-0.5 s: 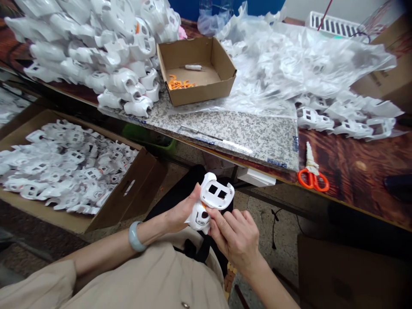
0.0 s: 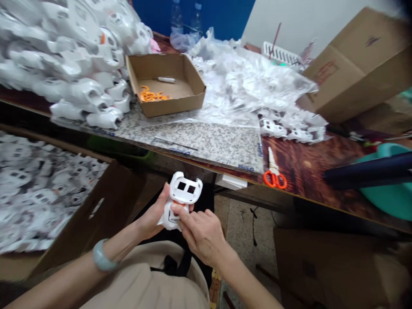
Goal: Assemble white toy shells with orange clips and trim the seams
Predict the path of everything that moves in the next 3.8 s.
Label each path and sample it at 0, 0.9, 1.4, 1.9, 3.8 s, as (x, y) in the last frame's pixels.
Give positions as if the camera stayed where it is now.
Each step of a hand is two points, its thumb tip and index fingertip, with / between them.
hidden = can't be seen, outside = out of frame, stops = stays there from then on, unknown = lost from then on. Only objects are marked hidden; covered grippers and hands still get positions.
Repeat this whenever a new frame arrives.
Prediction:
white toy shell: (180, 200) (171, 186) (183, 185) (186, 188) (174, 186)
orange-handled scissors: (274, 172) (275, 173) (229, 178) (195, 190) (293, 172)
left hand: (171, 183)/(194, 199) (154, 169)/(187, 180) (166, 169)/(198, 184) (173, 171)/(200, 192) (152, 169)/(192, 178)
right hand: (182, 223)/(176, 205) (272, 168)/(278, 175) (223, 186)/(226, 174) (196, 197)/(193, 187) (285, 170)/(294, 176)

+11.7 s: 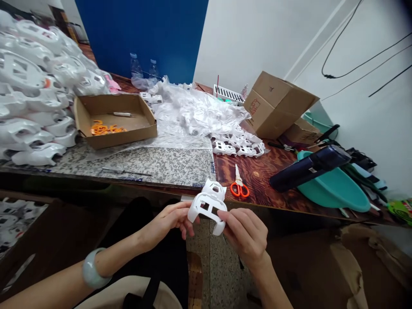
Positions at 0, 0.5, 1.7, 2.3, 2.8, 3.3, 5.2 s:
white toy shell: (209, 204) (171, 210) (165, 206) (122, 206) (95, 199) (120, 187) (112, 184)
thin metal tool: (129, 173) (129, 173) (129, 173) (129, 173) (134, 178) (142, 186) (113, 183)
left hand: (193, 209)/(201, 215) (161, 184)/(190, 200) (142, 212)/(146, 166) (115, 219)/(135, 218) (71, 189)/(119, 190) (99, 181)/(138, 182) (86, 178)/(127, 179)
right hand: (221, 223)/(218, 213) (189, 229)/(179, 223) (183, 206)/(187, 215) (162, 175)/(166, 182) (158, 172)/(162, 176) (163, 189)/(160, 189) (139, 189)/(138, 188)

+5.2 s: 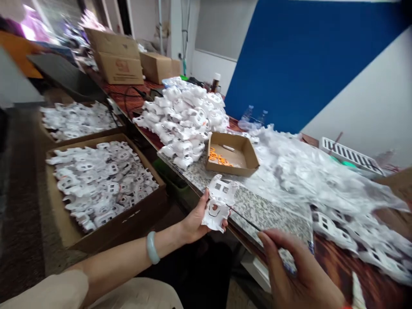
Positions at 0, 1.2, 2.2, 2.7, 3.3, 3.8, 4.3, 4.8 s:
white toy shell: (219, 203) (227, 215) (181, 200) (177, 200) (183, 197) (243, 197) (241, 206) (203, 189)
thin metal tool: (245, 219) hidden hidden (223, 198) (220, 194) stops
left hand: (206, 189)/(230, 206) (211, 202)/(233, 218) (173, 189)/(193, 201) (172, 192)/(189, 200) (176, 188)/(193, 198) (243, 209)/(241, 190) (233, 194)/(250, 220) (195, 182)/(216, 196)

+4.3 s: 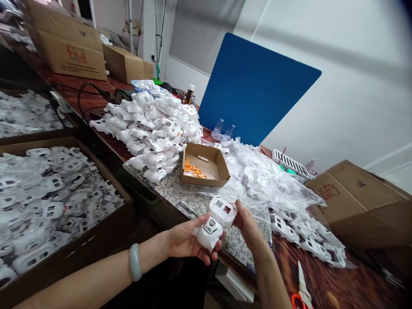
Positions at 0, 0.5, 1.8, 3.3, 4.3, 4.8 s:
white toy shell: (216, 222) (178, 208) (174, 207) (219, 231) (220, 238) (218, 236)
small orange clip: hidden hidden hidden (221, 231) (221, 241) (218, 240)
left hand: (208, 211)/(224, 236) (170, 201)/(191, 214) (165, 200)/(187, 208) (208, 220)/(229, 237) (209, 225)/(232, 247) (208, 224)/(225, 247)
right hand: (239, 199)/(227, 204) (195, 164)/(197, 164) (197, 168)/(200, 169) (229, 244)/(225, 235) (226, 259)/(220, 244) (222, 256)/(217, 241)

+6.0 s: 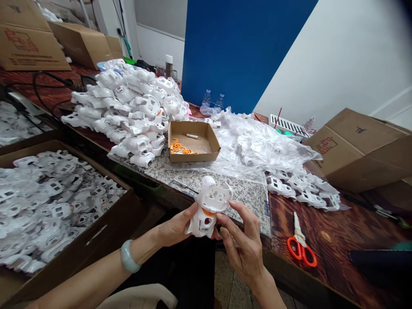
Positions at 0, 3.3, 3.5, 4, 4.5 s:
white toy shell: (209, 207) (303, 226) (297, 243) (294, 252) (283, 239)
small orange clip: (208, 212) hidden hidden (293, 254) (281, 244)
right hand: (229, 229)/(219, 216) (303, 256)/(291, 239) (320, 279)/(305, 253) (318, 283)/(306, 261) (306, 274)/(296, 256)

